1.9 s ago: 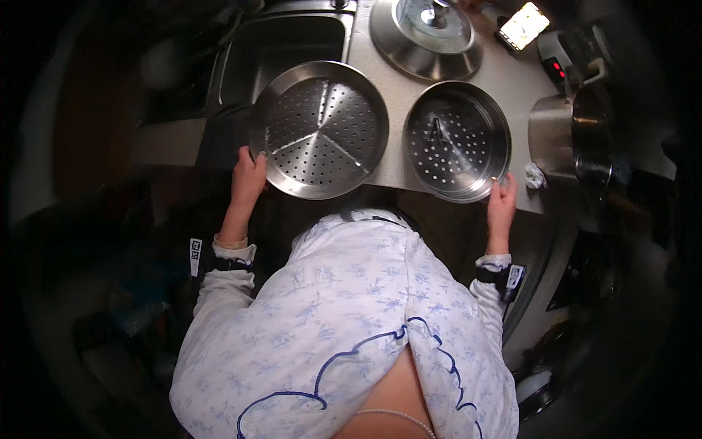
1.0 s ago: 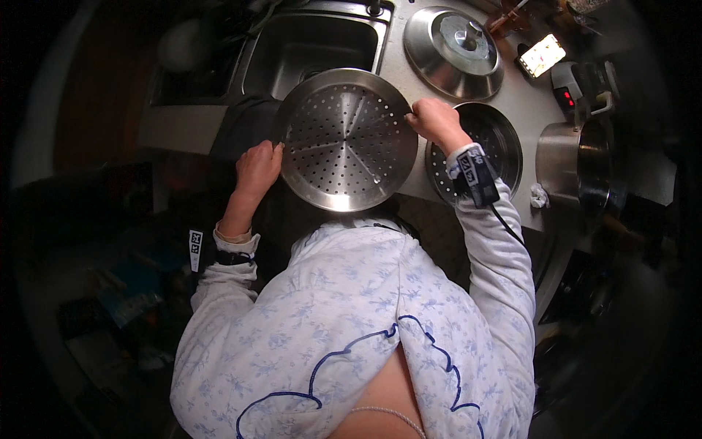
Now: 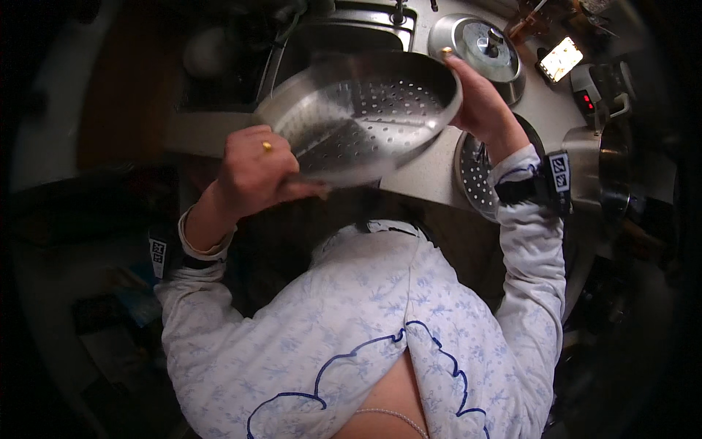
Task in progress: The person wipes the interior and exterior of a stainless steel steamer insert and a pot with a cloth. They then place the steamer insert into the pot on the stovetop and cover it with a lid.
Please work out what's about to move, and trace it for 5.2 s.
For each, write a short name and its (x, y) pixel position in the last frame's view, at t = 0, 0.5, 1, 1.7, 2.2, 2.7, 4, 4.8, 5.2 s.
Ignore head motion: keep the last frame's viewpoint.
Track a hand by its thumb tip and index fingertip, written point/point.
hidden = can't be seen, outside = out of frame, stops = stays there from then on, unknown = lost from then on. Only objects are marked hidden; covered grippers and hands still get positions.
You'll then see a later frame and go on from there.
wide perforated steel steamer tray: (358, 119) (371, 99) (354, 118) (341, 112) (367, 115) (346, 111) (351, 98) (304, 99) (332, 108)
crumpled white wipe: (559, 203) (557, 203) (556, 221) (553, 227) (436, 55) (443, 57) (334, 193) (386, 192) (452, 106)
left hand: (317, 177)/(282, 164) (269, 68)/(297, 59) (265, 88)/(292, 83) (249, 93)/(274, 81) (264, 84)/(303, 68) (248, 98)/(276, 83) (246, 83)/(279, 71) (215, 130)/(222, 119) (220, 104)/(236, 94)
right hand: (448, 57)/(423, 71) (554, 202)/(561, 193) (555, 220)/(562, 213) (554, 224)/(558, 222) (446, 67)/(442, 53) (455, 67)/(457, 53) (377, 217)/(360, 200) (413, 205)/(405, 189) (456, 127)/(460, 115)

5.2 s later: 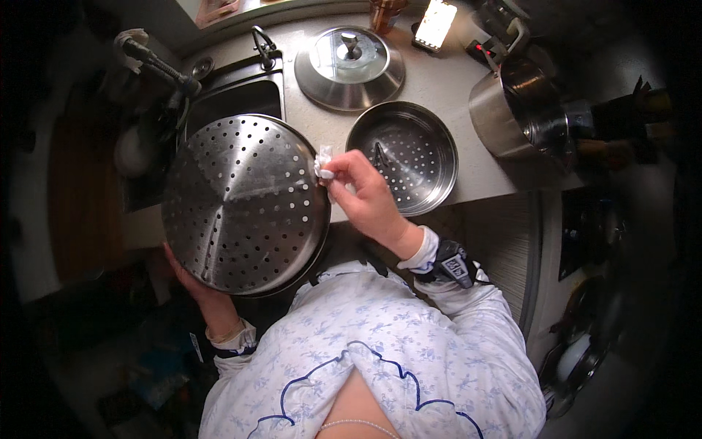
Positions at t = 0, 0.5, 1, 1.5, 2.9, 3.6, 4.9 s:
wide perforated steel steamer tray: (244, 204) (261, 205) (271, 222) (261, 226) (338, 167) (316, 122) (283, 166)
crumpled white wipe: (324, 164) (364, 204) (366, 235) (361, 235) (554, 109) (494, 127) (564, 160)
left hand: (169, 253)/(175, 232) (284, 275)/(275, 282) (284, 290)/(276, 294) (280, 295)/(273, 301) (374, 128)/(386, 115) (377, 146)/(385, 133) (471, 38)/(454, 31)
right hand: (331, 185)/(329, 173) (373, 183)/(361, 180) (357, 218)/(354, 212) (348, 218)/(347, 211) (560, 113)/(554, 101) (499, 126)/(488, 119) (566, 138)/(560, 145)

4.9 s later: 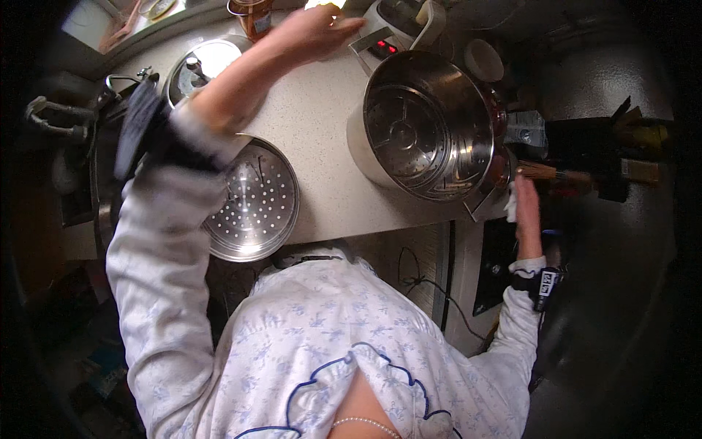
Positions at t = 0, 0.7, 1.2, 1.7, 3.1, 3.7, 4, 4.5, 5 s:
crumpled white wipe: (511, 204) (445, 245) (399, 230) hidden (467, 226) (485, 227) (459, 233) (396, 245) (166, 274)
large stainless steel pot: (422, 125) (389, 127) (392, 104) (394, 97) (402, 130) (424, 137) (426, 136) (385, 137) (385, 137)
flat perforated steel steamer plate: (403, 135) (382, 114) (355, 126) (317, 145) (206, 238) (184, 217) (183, 207) (187, 196) (181, 212)
left hand: (359, 28)/(344, 21) (278, 48)/(286, 58) (304, 61)/(314, 71) (322, 68)/(324, 73) (155, 235)/(171, 226) (149, 232)/(159, 223) (145, 223)/(162, 205) (145, 212)/(164, 191) (154, 217)/(169, 196)
right hand: (519, 174)/(510, 181) (442, 223)/(452, 231) (400, 227)/(415, 238) (396, 218)/(410, 231) (488, 196)/(479, 199) (500, 210)/(491, 198) (507, 217)/(495, 202) (405, 252)/(403, 228) (189, 274)/(163, 272)

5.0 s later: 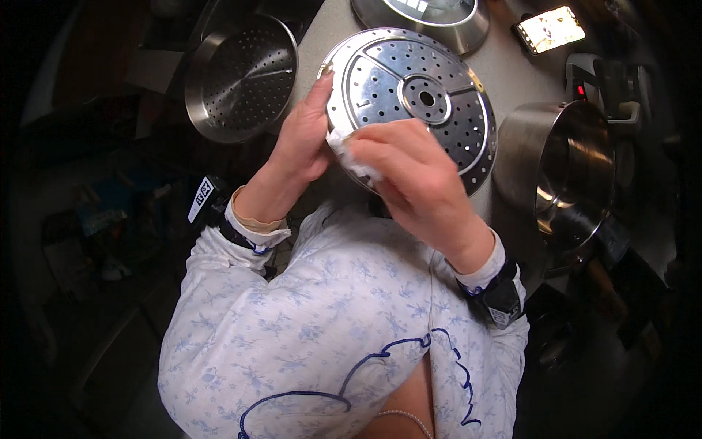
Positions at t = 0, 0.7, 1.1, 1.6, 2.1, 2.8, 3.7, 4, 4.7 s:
crumpled white wipe: (353, 157) (475, 192) (367, 188) (459, 69) (455, 165) (399, 215) (496, 243) (539, 297) (549, 296)
flat perforated steel steamer plate: (417, 105) (397, 112) (412, 121) (411, 151) (376, 121) (367, 98) (232, 79) (268, 70) (265, 61)
left hand: (336, 81)/(364, 73) (320, 82)/(348, 77) (316, 75)/(376, 87) (320, 108)/(360, 122) (285, 92)/(317, 87) (278, 82)/(307, 78) (179, 110)/(193, 117) (210, 47)/(215, 53) (525, 72)/(528, 86)
right hand: (381, 172)/(363, 155) (486, 213)/(482, 196) (384, 215)/(370, 194) (476, 89)/(466, 68) (460, 188)/(458, 165) (410, 234)/(400, 216) (499, 247)/(504, 235) (550, 294)/(545, 286) (577, 294)/(566, 282)

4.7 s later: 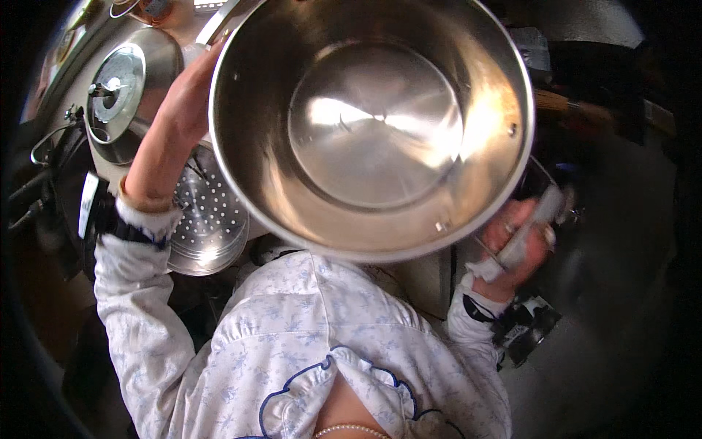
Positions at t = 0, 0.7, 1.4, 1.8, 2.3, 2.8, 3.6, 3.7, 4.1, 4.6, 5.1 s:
crumpled white wipe: (488, 267) (492, 221) (492, 192) (458, 179) (490, 142) (356, 41) (278, 86) (283, 101) (305, 175) (308, 149) (314, 108)
large stainless steel pot: (373, 119) (339, 215) (369, 105) (366, 98) (342, 98) stops
left hand: (221, 43)/(252, 41) (191, 160)/(217, 152) (215, 85)/(226, 75) (211, 74)/(233, 64) (209, 72)/(226, 62) (215, 61)/(228, 49) (217, 38)/(222, 59) (216, 34)/(217, 60) (211, 37)/(208, 63) (231, 43)/(224, 69) (157, 113)/(163, 119)
right hand: (538, 232)/(511, 223) (520, 231)/(490, 225) (522, 160)/(508, 162) (492, 147)/(471, 148) (500, 160)/(501, 124) (358, 52)/(362, 48) (281, 82)/(285, 72) (278, 103)/(282, 93) (306, 177)/(304, 170) (278, 136)/(267, 121) (322, 108)/(309, 99)

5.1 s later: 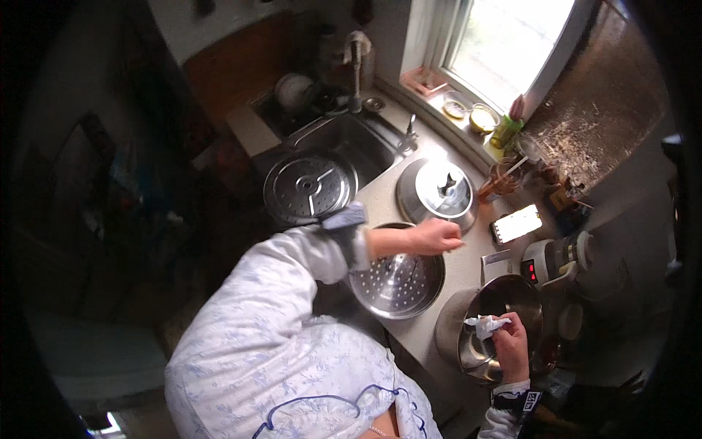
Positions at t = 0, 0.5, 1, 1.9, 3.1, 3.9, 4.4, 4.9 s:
wide perforated steel steamer tray: (313, 184) (313, 184) (313, 184) (313, 184) (324, 202) (333, 206) (332, 206) (334, 226)
crumpled white wipe: (486, 325) (491, 328) (394, 354) (450, 341) hidden (417, 349) (417, 349) hidden
flat perforated steel steamer plate: (308, 188) (308, 188) (308, 188) (308, 188) (319, 208) (330, 209) (329, 209) (329, 229)
left hand: (462, 245)/(452, 245) (350, 244)/(339, 260) (354, 259)/(337, 270) (274, 317)/(271, 323) (294, 181)/(290, 190) (285, 175)/(281, 178) (298, 49)/(299, 50) outside
right hand: (493, 328)/(496, 321) (501, 329)/(504, 320) (398, 356)/(405, 352) (438, 350)/(450, 343) (343, 256)/(338, 260) (348, 251)/(352, 253) (344, 249)/(348, 250) (335, 285)/(342, 286)

